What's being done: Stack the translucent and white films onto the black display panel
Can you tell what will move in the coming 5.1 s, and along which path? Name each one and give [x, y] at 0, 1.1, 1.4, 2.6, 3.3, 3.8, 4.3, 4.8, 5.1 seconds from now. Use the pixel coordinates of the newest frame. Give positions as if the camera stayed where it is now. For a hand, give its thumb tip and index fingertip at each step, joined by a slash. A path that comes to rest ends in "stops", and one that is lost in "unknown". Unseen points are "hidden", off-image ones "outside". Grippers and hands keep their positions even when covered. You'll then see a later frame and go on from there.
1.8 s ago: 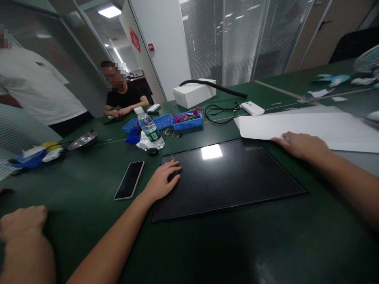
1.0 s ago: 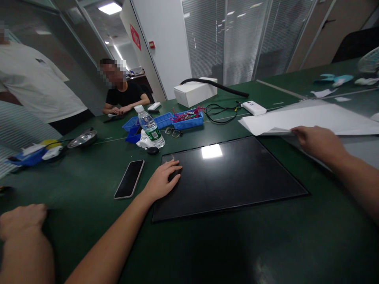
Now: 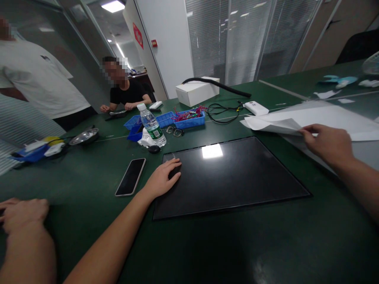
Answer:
translucent film: [335, 144] [331, 138] [299, 149] [246, 157] [235, 160] [230, 164] [229, 163] [222, 166] [221, 167]
opaque white sheet: [321, 122] [321, 126] [312, 126] stops
left hand: [180, 173]/[183, 164] [175, 168]/[176, 160] [175, 167]/[177, 160] [176, 166]/[176, 160] [177, 167]/[176, 160] [178, 170]/[177, 160] [177, 169]/[179, 162] [173, 166]/[171, 160] [172, 166]/[169, 160]
right hand: [302, 130]/[301, 132] [296, 130]/[298, 132] [265, 154]/[262, 153] [248, 182]/[236, 173] [249, 173]/[241, 163] [250, 181]/[236, 167] [253, 166]/[247, 154] [252, 173]/[241, 162] [251, 173]/[241, 162]

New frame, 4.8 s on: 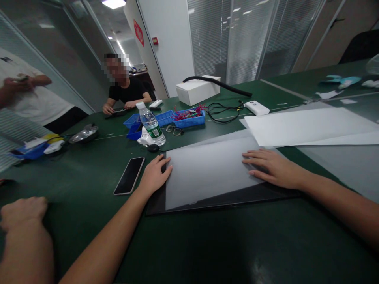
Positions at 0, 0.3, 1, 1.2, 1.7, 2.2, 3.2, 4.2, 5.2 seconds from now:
translucent film: [220, 166] [220, 167] [218, 167] [217, 167] [216, 167] [216, 167] [213, 168] stops
right hand: [251, 174]/[241, 163] [250, 173]/[240, 162] [250, 170]/[242, 160] [250, 169]/[243, 159] [250, 167]/[243, 158] [250, 167]/[244, 158] [252, 162]/[248, 157] [256, 163]/[249, 160] [254, 160]/[249, 154]

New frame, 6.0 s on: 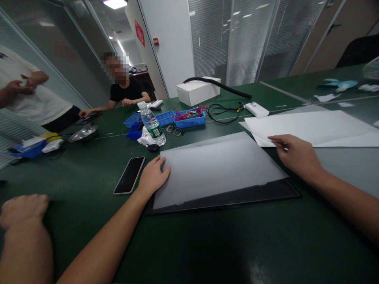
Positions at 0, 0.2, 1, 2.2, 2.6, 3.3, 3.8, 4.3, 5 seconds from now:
white semi-translucent film: [311, 132] [307, 131] [282, 141] [268, 151] [265, 155] [263, 155] stops
right hand: [275, 144]/[267, 139] [272, 146]/[265, 142] [258, 166]/[247, 162] [263, 176]/[243, 168] [252, 181]/[237, 177] [257, 174]/[242, 174] [253, 178]/[242, 177] stops

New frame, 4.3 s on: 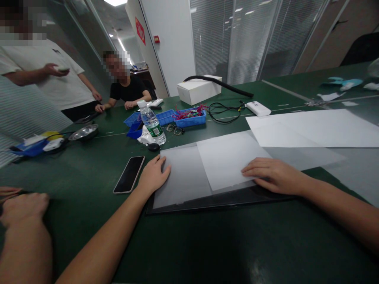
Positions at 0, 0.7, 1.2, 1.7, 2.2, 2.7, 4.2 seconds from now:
white semi-translucent film: [262, 156] [262, 155] [262, 155] [261, 155] [259, 157] [258, 157] [252, 159]
right hand: [254, 179]/[243, 178] [254, 178]/[242, 177] [254, 177]/[243, 176] [254, 176]/[238, 173] [251, 181]/[233, 177] [251, 180]/[234, 176] [251, 179]/[238, 178]

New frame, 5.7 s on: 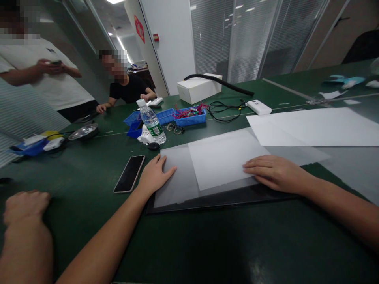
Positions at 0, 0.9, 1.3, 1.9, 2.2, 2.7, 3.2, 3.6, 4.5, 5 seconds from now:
white semi-translucent film: [250, 155] [245, 152] [246, 143] [247, 160] [246, 154] [247, 150] [244, 160] [242, 159] [239, 150] [234, 157]
left hand: [174, 167]/[165, 157] [178, 169]/[164, 156] [177, 169]/[164, 156] [178, 168]/[165, 156] [179, 170]/[164, 156] [177, 168]/[165, 156] [182, 171]/[165, 157] [182, 172]/[164, 157] [182, 174]/[168, 157] [181, 177]/[172, 160]
right hand: [255, 175]/[242, 173] [258, 169]/[245, 166] [269, 155]/[261, 154] [247, 179]/[237, 178] [253, 172]/[243, 170] [256, 168]/[248, 166] [241, 182]/[233, 180] [241, 179]/[234, 176] [262, 163]/[252, 158] [250, 177]/[234, 170]

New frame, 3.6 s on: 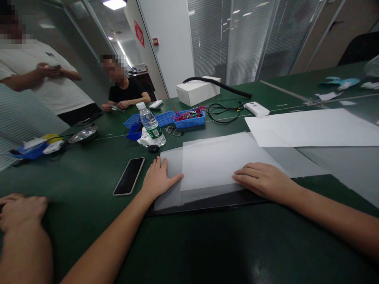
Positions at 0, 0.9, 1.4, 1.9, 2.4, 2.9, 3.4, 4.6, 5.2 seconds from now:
black display panel: [219, 177] [219, 177] [219, 177] [219, 177] [219, 177] [219, 177] [219, 177] [219, 177] [211, 175]
white semi-translucent film: [242, 160] [238, 152] [233, 158] [232, 167] [229, 169] [222, 169] [219, 167] [215, 167] [208, 165]
left hand: [182, 174]/[164, 159] [182, 176]/[168, 159] [181, 179]/[172, 162] [169, 165]/[172, 160] [174, 172]/[171, 158] [169, 170]/[170, 159] [173, 170]/[169, 159] [175, 172]/[171, 160] [171, 170]/[166, 158]
right hand: [241, 181]/[233, 178] [261, 164]/[251, 159] [249, 178]/[233, 172] [239, 194]/[227, 187] [262, 157]/[267, 152] [262, 155]/[271, 154] [259, 156]/[259, 146] [265, 151]/[267, 148] [254, 160]/[254, 150]

